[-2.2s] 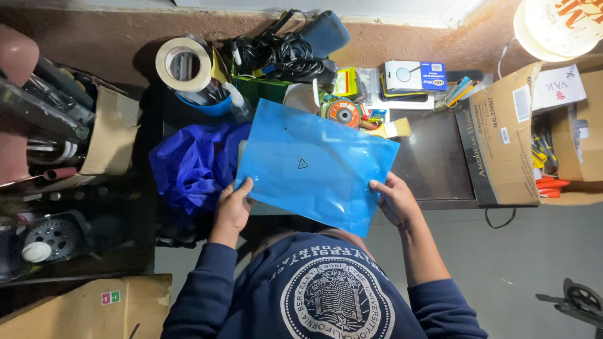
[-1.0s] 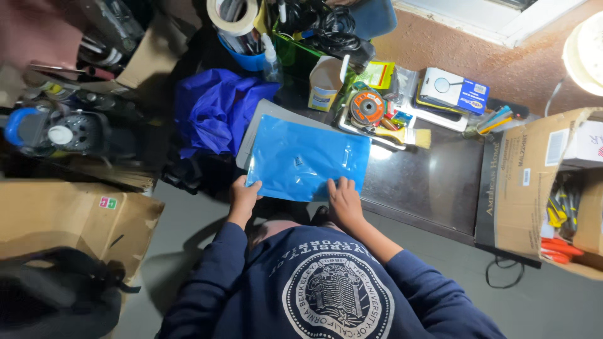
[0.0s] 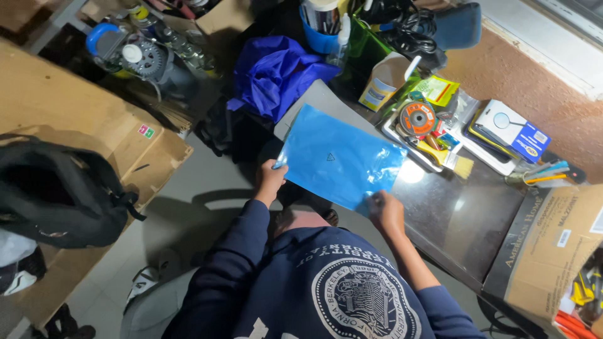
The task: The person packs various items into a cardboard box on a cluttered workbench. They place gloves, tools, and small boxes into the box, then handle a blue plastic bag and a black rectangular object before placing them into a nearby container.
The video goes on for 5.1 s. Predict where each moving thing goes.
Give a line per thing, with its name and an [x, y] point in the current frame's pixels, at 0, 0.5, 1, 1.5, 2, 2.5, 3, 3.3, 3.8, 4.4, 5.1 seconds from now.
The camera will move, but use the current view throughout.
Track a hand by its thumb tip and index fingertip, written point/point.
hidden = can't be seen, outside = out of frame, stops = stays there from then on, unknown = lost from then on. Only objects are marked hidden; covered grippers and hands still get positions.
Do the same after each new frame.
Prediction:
translucent blue plastic bag: [340, 161] [341, 170] [332, 169] [372, 158] [374, 146] [277, 135] [252, 122] [263, 124] [274, 148] [209, 148] [177, 178]
left hand: [285, 166]/[281, 163] [289, 179]/[282, 173] [363, 185]/[382, 174] [383, 158]/[380, 158] [349, 127]/[341, 128] [242, 118]/[238, 121] [204, 102]/[210, 110] [207, 105]/[210, 111] [181, 135]/[181, 137] [150, 151]/[152, 155] [170, 174]/[138, 176]
right hand: [368, 200]/[371, 199] [417, 199]/[418, 200] [399, 209]/[391, 196] [450, 199]/[457, 190] [390, 156]/[444, 127] [327, 134]/[334, 127] [297, 157]/[295, 161] [318, 147]/[317, 151] [355, 128]/[355, 136] [254, 138]/[265, 118] [198, 180]/[201, 180]

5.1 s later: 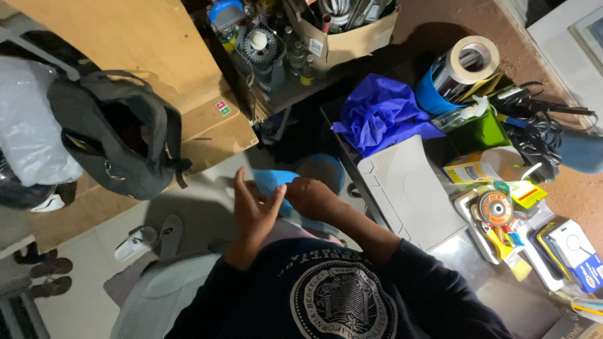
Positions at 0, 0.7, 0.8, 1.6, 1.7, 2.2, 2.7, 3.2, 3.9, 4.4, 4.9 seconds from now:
translucent blue plastic bag: [275, 186] [286, 173] [283, 169] [246, 141] [245, 143] [233, 153] [247, 154] [294, 176] [349, 211] [350, 212] [362, 205]
flat black rectangular panel: hidden hidden hidden [237, 79] [235, 81] [230, 68] [259, 55] [402, 154] [433, 252] [417, 252] [410, 232]
left hand: [281, 185]/[244, 171] [250, 195]/[263, 180] [248, 190]/[266, 178] [224, 148]/[226, 129] [220, 151]/[223, 133] [204, 163]/[209, 141] [226, 151]/[232, 133] [294, 160]/[306, 140] [346, 182]/[356, 165] [343, 180]/[350, 162] [348, 175]/[349, 170]
right hand: [288, 193]/[288, 192] [301, 139]/[306, 144] [296, 135]/[301, 141] [264, 105]/[268, 100] [258, 111]/[263, 104] [246, 96]/[247, 98] [296, 84]/[302, 95] [471, 186]/[469, 185] [507, 283]/[495, 286] [470, 280]/[469, 299] [446, 270]/[438, 277]

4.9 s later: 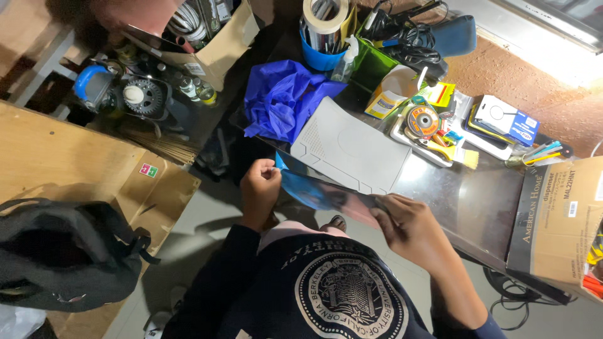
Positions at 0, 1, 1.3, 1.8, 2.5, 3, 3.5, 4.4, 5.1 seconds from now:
translucent blue plastic bag: [301, 188] [233, 171] [228, 179] [228, 193] [282, 173] [289, 190] [280, 176] [254, 173] [241, 186]
flat black rectangular panel: [332, 196] [299, 192] [265, 185] [254, 191] [282, 174] [286, 194] [274, 180] [254, 181] [242, 192]
left hand: [274, 170]/[272, 164] [270, 172]/[265, 153] [289, 172]/[288, 151] [328, 166]/[332, 140] [178, 178]/[171, 165] [232, 203]/[224, 184] [229, 206]/[221, 191] [222, 222]/[218, 207] [210, 208]/[228, 199]
right hand: [374, 210]/[374, 220] [337, 202]/[340, 207] [326, 189]/[324, 194] [328, 175]/[321, 179] [370, 140]/[356, 142] [381, 139]/[355, 139] [372, 151]/[367, 157] [308, 168]/[316, 195] [274, 183]/[263, 163]

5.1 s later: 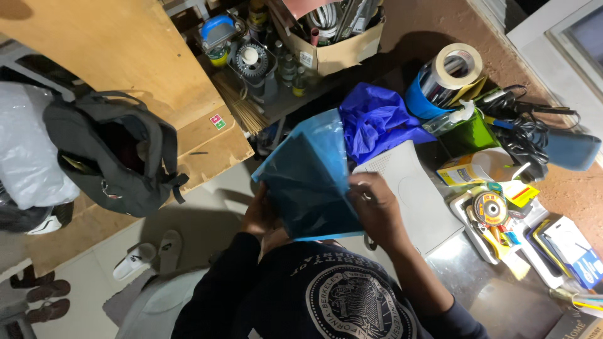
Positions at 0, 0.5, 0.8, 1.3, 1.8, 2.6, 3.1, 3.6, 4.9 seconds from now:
translucent blue plastic bag: [309, 179] [306, 188] [314, 183] [292, 189] [273, 113] [242, 74] [218, 74] [211, 75] [214, 79]
flat black rectangular panel: [306, 185] [304, 190] [311, 187] [293, 193] [279, 122] [245, 84] [218, 79] hidden hidden
left hand: [265, 182]/[282, 183] [263, 193]/[261, 187] [284, 163]/[270, 144] [283, 176]/[283, 182] [262, 97]/[262, 105] [242, 42]/[202, 40] [234, 94]/[229, 91] [232, 108]/[225, 106] [279, 148]/[269, 152]
right hand: [349, 193]/[352, 172] [344, 213]/[351, 223] [337, 198]/[341, 212] [309, 196]/[315, 198] [286, 157]/[286, 135] [255, 128]/[260, 131] [247, 135]/[249, 134] [259, 148]/[252, 139] [306, 161]/[309, 151]

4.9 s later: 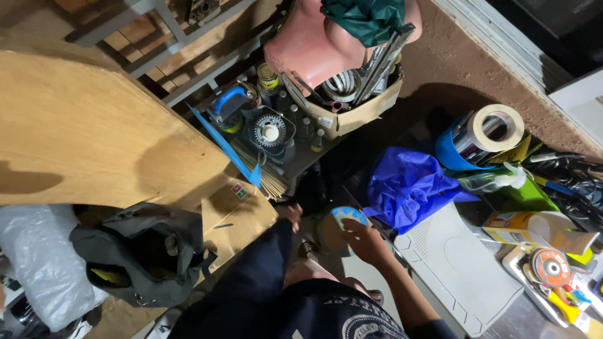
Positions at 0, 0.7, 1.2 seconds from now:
left hand: [301, 208]/[291, 211] [313, 262]/[310, 263] [330, 289]/[328, 290]
right hand: [340, 234]/[340, 222] [401, 299]/[399, 288] [411, 311]/[406, 300]

